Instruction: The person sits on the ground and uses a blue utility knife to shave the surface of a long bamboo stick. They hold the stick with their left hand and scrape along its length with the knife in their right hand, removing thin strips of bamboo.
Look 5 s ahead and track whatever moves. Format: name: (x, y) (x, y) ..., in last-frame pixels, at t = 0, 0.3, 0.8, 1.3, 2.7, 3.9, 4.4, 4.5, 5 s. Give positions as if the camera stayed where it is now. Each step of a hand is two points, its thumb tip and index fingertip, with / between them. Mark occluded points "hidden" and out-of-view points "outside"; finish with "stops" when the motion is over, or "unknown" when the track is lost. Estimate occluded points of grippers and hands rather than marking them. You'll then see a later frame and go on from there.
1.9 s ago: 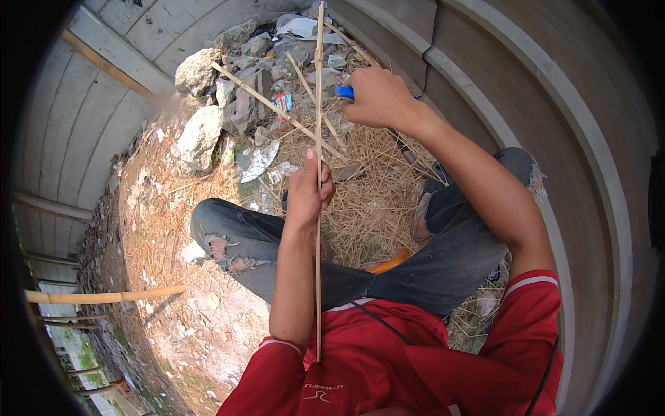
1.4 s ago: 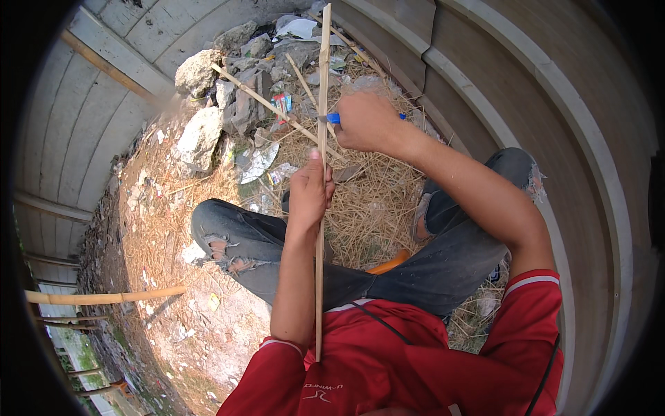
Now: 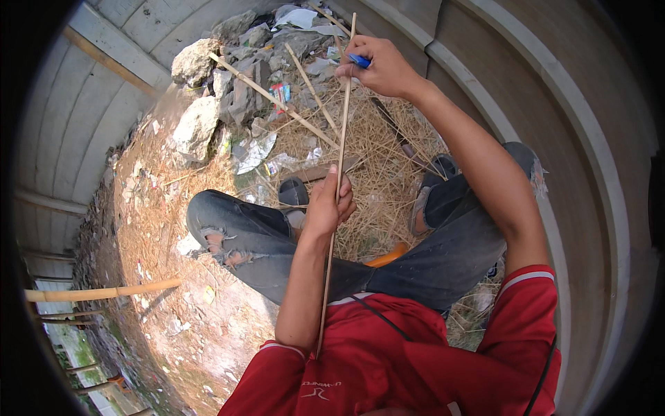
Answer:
long bamboo stick: (340, 172) (344, 168) (314, 167) (322, 169) (332, 168) (339, 170) (64, 160) (76, 150) (142, 114)
blue utility knife: (362, 61) (396, 32) (360, 111) (360, 108) (370, 64) (371, 49) (406, 44) (389, 31) (339, 107)
left hand: (332, 164)/(341, 193) (338, 174)/(338, 200) (310, 154)/(317, 177) (315, 154)/(327, 180) (329, 171)/(324, 194) (328, 183)/(323, 216) (42, 139)/(85, 148) unknown
right hand: (337, 70)/(344, 64) (360, 16)/(361, 26) (346, 123)/(347, 114) (344, 110)/(346, 108) (338, 48)/(338, 60) (351, 66)/(362, 69) (363, 26)/(367, 33) (361, 42)/(369, 47) (289, 66)/(288, 91)

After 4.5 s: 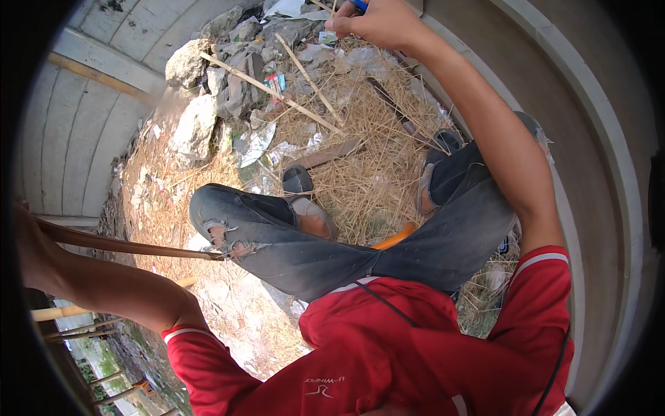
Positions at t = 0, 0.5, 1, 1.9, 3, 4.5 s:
long bamboo stick: (68, 175) (124, 129) (297, 168) (297, 116) (336, 119) (299, 102)
blue utility knife: (362, 6) (318, 91) (321, 103) (344, 91) (352, 65) (322, 122)
right hand: (334, 22)/(344, 26) (258, 58)/(268, 82) (286, 72)/(287, 85) (322, 92)/(332, 92) (360, 72)/(368, 65) (336, 127)/(345, 120)

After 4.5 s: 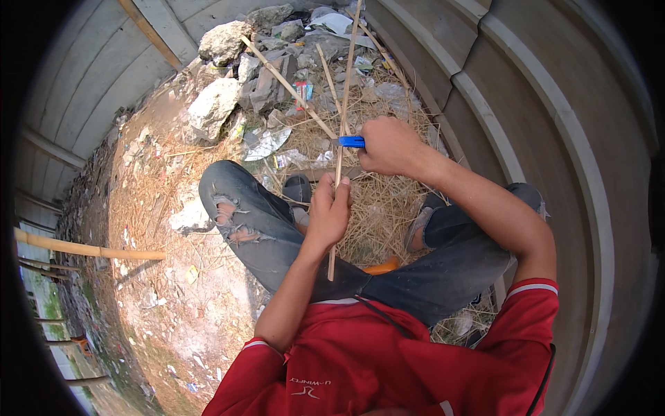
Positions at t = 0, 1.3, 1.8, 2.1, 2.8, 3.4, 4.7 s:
long bamboo stick: (344, 116) (417, 163) (367, 142) (335, 134) (355, 114) (384, 140) (382, 161)
blue utility knife: (359, 141) (503, 50) (509, 30) (468, 49) (369, 129) (405, 82) (464, 46)
left hand: (346, 181)/(346, 188) (327, 294)/(325, 290) (314, 290)/(311, 290) (317, 240)/(328, 249) (342, 170)/(362, 186) (371, 223)/(376, 238) (311, 292)/(310, 298)
right hand: (370, 150)/(379, 146) (500, 59)/(507, 61) (499, 36)/(506, 45) (463, 61)/(475, 66) (380, 138)/(387, 134) (413, 94)/(419, 89) (469, 56)/(474, 55)

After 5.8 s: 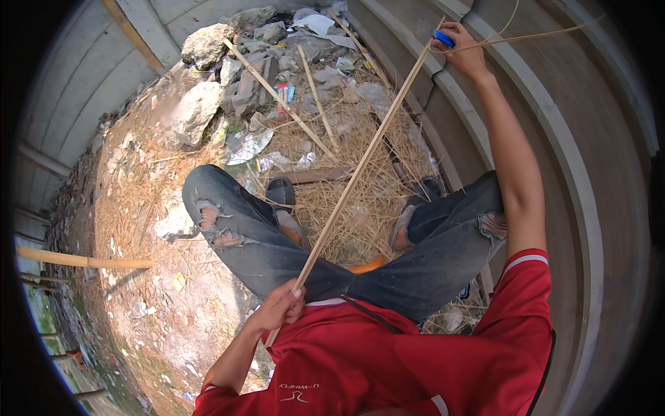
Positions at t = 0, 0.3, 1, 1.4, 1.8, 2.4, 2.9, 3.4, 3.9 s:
long bamboo stick: (362, 166) (377, 169) (322, 147) (314, 126) (334, 133) (362, 150) (361, 139) (354, 134) (327, 114)
blue utility knife: (445, 40) (469, 52) (422, 56) (352, 106) (358, 79) (425, 15) (408, 47) (405, 35) (358, 79)
left hand: (299, 290)/(299, 300) (301, 297)/(300, 306) (302, 253)/(317, 265) (305, 207)/(314, 183) (323, 203)/(331, 180) (314, 261)/(326, 241) (319, 249)/(329, 226) (343, 160)/(352, 138) (326, 112)/(335, 96)
right hand: (433, 41)/(438, 32) (455, 37)/(453, 47) (419, 67)/(427, 69) (349, 113)/(360, 114) (368, 92)/(373, 90) (425, 26)/(431, 30) outside/(386, 14) outside/(369, 15) (367, 91)/(375, 88)

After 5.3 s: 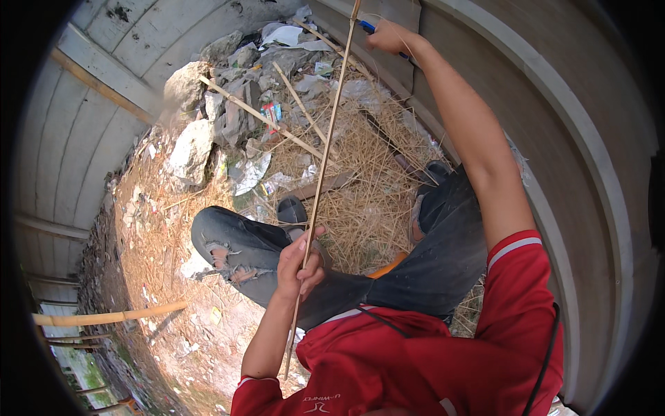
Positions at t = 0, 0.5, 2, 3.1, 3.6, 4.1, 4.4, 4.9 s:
long bamboo stick: (323, 172) (324, 178) (289, 178) (327, 177) (328, 183) (321, 183) (337, 182) (352, 181)
blue utility knife: (371, 29) (363, 25) (302, 153) (357, 66) (386, 73) (369, 45) (359, 50) (382, 34)
left hand: (301, 241)/(323, 228) (304, 242)/(323, 227) (280, 194)/(301, 178) (316, 232)/(327, 217) (308, 251)/(324, 237) (308, 241)/(326, 226) (316, 249)/(333, 233) (323, 255)/(342, 241)
right hand: (370, 43)/(377, 45) (347, 36)/(354, 23) (321, 153)/(326, 144) (368, 67)/(369, 68) (373, 82)/(379, 87) (366, 54)/(366, 47) (354, 53)/(353, 42) (371, 59)/(374, 44)

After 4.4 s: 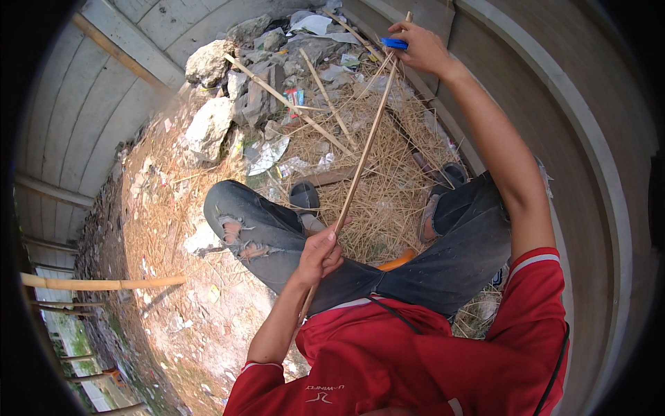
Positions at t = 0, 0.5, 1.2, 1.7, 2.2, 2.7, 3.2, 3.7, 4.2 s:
long bamboo stick: (361, 168) (375, 170) (378, 168) (373, 169) (337, 161) (302, 144) (221, 96) (254, 96) (241, 108)
blue utility knife: (396, 44) (420, 32) (423, 31) (422, 31) (421, 43) (370, 43) (354, 94) (401, 204) (401, 204)
left hand: (331, 233)/(349, 219) (338, 239)/(357, 228) (336, 243)/(359, 235) (328, 262)/(354, 254) (312, 251)/(332, 236) (360, 254)/(351, 223) (215, 83)/(212, 81) (285, 102)/(286, 99) (282, 113)/(281, 112)
right hand: (390, 47)/(390, 36) (405, 55)/(409, 41) (405, 38)/(417, 51) (407, 14)/(408, 29) (391, 24)/(405, 43) (353, 17)/(352, 33) (353, 64)/(343, 74) (418, 172)/(422, 166) (419, 172)/(425, 160)

